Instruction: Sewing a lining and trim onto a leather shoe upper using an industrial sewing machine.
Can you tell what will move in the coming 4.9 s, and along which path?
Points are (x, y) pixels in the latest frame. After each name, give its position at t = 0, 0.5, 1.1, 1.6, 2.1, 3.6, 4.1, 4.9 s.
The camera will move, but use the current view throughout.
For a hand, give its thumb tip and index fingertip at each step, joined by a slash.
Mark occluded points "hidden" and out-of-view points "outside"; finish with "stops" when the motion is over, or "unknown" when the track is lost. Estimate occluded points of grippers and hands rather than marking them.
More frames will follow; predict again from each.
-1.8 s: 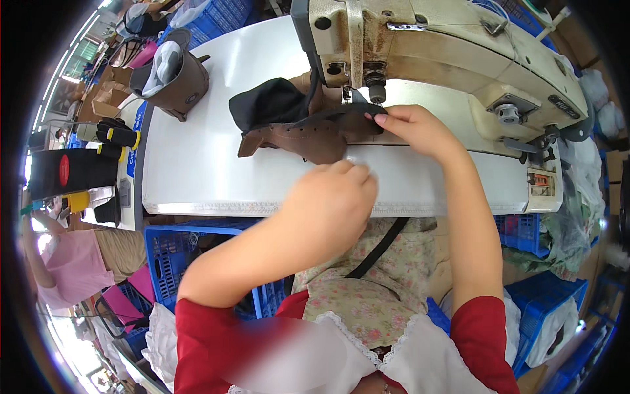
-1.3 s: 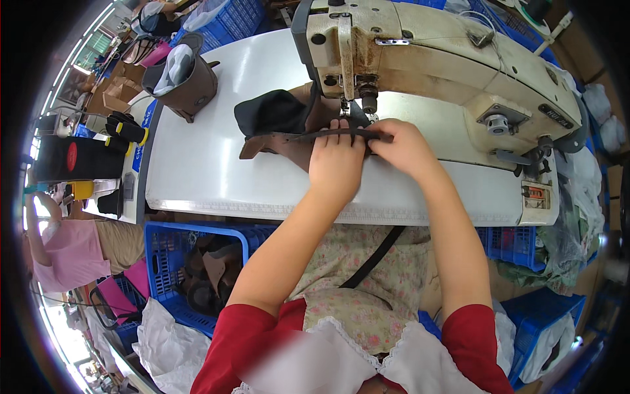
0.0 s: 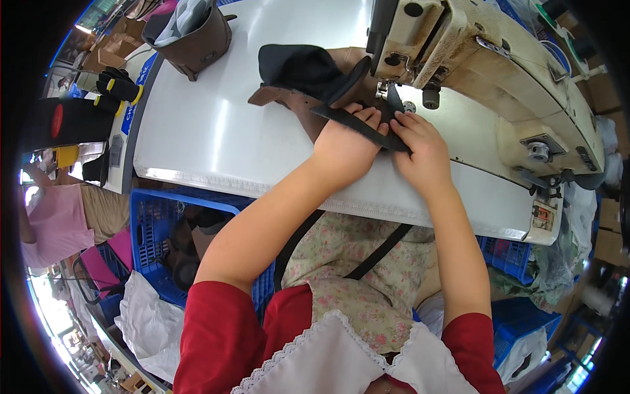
brown leather shoe upper with black lining: (323, 87) (324, 70) (325, 63) (327, 61) (330, 59) (334, 61) (334, 60) (333, 52)
black trim strip: (374, 134) (369, 121) (369, 118) (368, 122) (364, 129) (364, 133) (363, 133) (367, 120)
left hand: (370, 140)/(381, 125) (363, 127)/(375, 115) (354, 119)/(373, 112) (348, 120)/(370, 113) (346, 116)/(369, 109) (331, 110)/(366, 108) (331, 107)/(361, 111) (339, 102)/(365, 102)
right hand: (399, 147)/(395, 124) (390, 143)/(387, 117) (389, 138)/(387, 117) (393, 140)/(388, 123) (384, 144)/(385, 121) (381, 145)/(377, 129) (372, 149)/(372, 131) (375, 145)/(375, 128)

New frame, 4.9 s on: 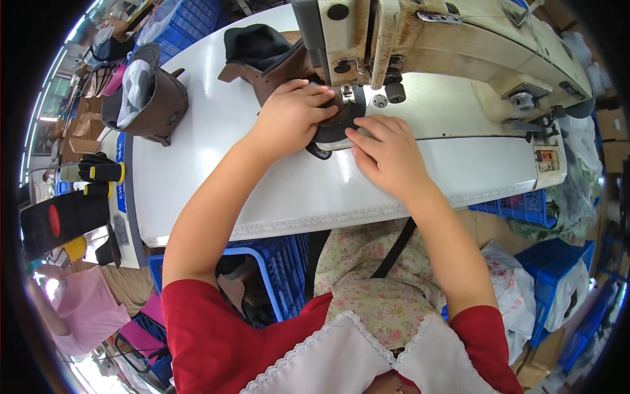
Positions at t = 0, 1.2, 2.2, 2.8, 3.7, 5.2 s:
brown leather shoe upper with black lining: (285, 73) (269, 83) (261, 96) (262, 100) (258, 83) (277, 128)
black trim strip: (343, 127) (343, 117) (348, 114) (322, 129) (326, 112) (341, 130)
left hand: (310, 119)/(334, 109) (318, 119)/(334, 104) (327, 117)/(330, 112) (289, 172)/(302, 155) (289, 131)/(298, 112) (331, 160)/(322, 149)
right hand: (358, 149)/(353, 132) (357, 144)/(358, 123) (354, 136)/(360, 115) (337, 140)/(346, 117) (343, 126)/(344, 112) (353, 140)/(348, 120)

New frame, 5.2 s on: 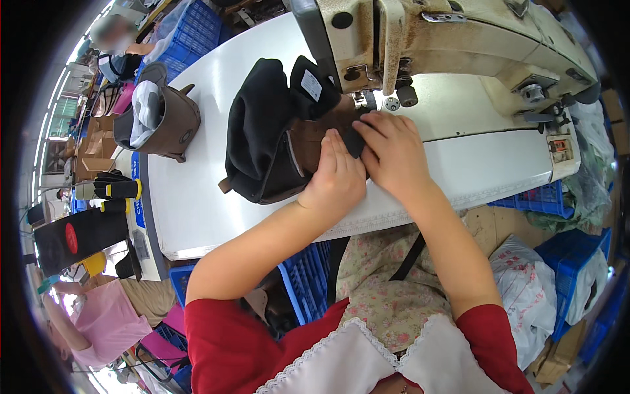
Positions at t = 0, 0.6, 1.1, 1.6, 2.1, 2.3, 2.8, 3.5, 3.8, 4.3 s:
brown leather shoe upper with black lining: (290, 138) (287, 135) (287, 133) (291, 139) (298, 142) (295, 141) (288, 137) (289, 147) (293, 149) (287, 158)
left hand: (347, 167)/(337, 157) (350, 173)/(345, 153) (317, 166)/(320, 134) (330, 172)/(329, 145) (342, 170)/(337, 143) (350, 178)/(347, 146) (266, 41)/(267, 46) (296, 72)/(302, 81) (326, 51)/(332, 55) (298, 117)/(303, 116)

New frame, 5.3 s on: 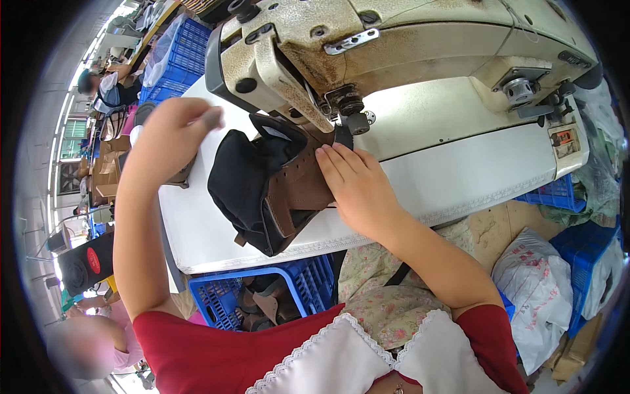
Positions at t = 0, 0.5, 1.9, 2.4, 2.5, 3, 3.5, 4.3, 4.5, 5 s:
brown leather shoe upper with black lining: (274, 182) (271, 173) (289, 170) (288, 167) (288, 168) (296, 159) (297, 157) (293, 149) (293, 149) (290, 152)
black trim strip: (343, 138) (344, 127) (344, 132) (346, 131) (346, 131) (349, 127) (352, 124) (353, 126) (352, 126) (349, 120)
left hand: (218, 112)/(214, 122) (326, 191)/(323, 154) (323, 195)/(325, 166) (332, 193)/(332, 164) (333, 192)/(332, 164) (340, 185)/(336, 157) (339, 182)/(335, 152) (332, 174)/(333, 144) (331, 174)/(333, 143) (328, 174)/(328, 142)
right hand: (336, 186)/(324, 152) (331, 186)/(323, 150) (345, 188)/(347, 154) (350, 177)/(354, 147) (350, 176)/(355, 146) (354, 167)/(358, 137) (369, 152)/(362, 135) (368, 144)/(360, 129) (367, 144)/(359, 128) (365, 150)/(346, 138)

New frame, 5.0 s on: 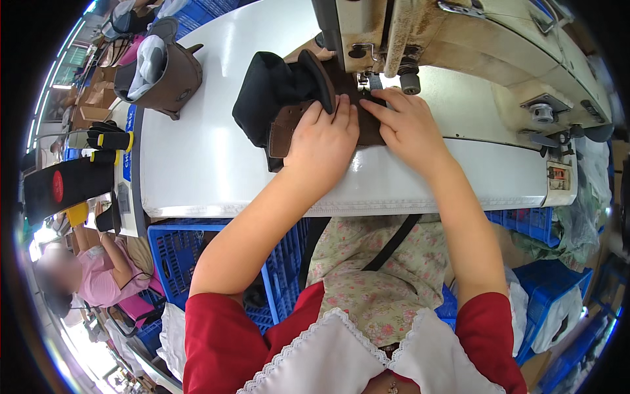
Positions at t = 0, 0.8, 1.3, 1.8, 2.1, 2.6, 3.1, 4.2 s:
brown leather shoe upper with black lining: (305, 103) (300, 109) (299, 121) (303, 128) (305, 129) (308, 130) (309, 132) (310, 121)
black trim strip: (375, 91) (367, 100) (371, 106) (368, 99) (366, 100) (369, 100) (373, 92) (376, 89)
left hand: (339, 136)/(348, 104) (305, 33)/(318, 21) (330, 68)/(347, 51) (340, 86)/(355, 66) (348, 90)/(360, 68) (352, 90)/(357, 65) (343, 87)/(352, 70) (330, 68)/(331, 51)
right hand: (381, 123)/(367, 106) (370, 121)/(357, 107) (370, 126)/(360, 109) (381, 120)/(375, 108) (381, 121)/(375, 109) (384, 119)/(378, 108) (387, 116)/(381, 105) (392, 106)/(382, 96)

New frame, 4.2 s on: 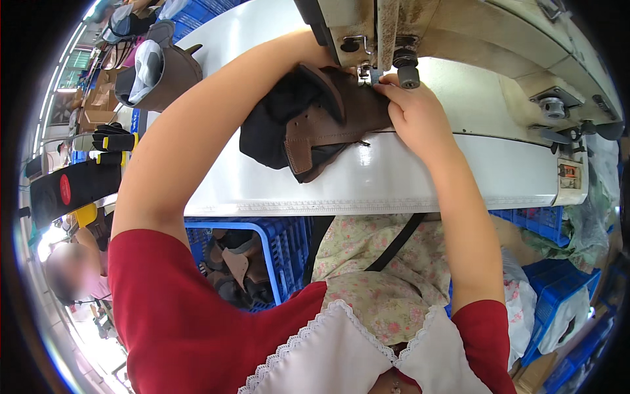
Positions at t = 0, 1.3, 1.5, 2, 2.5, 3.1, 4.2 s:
brown leather shoe upper with black lining: (310, 118) (307, 109) (306, 108) (306, 107) (302, 101) (304, 102) (306, 86)
left hand: (329, 63)/(330, 45) (345, 147)/(362, 107) (344, 146)/(360, 107) (343, 146)/(362, 104) (349, 136)/(353, 122) (356, 134)/(355, 127) (348, 134)/(359, 110)

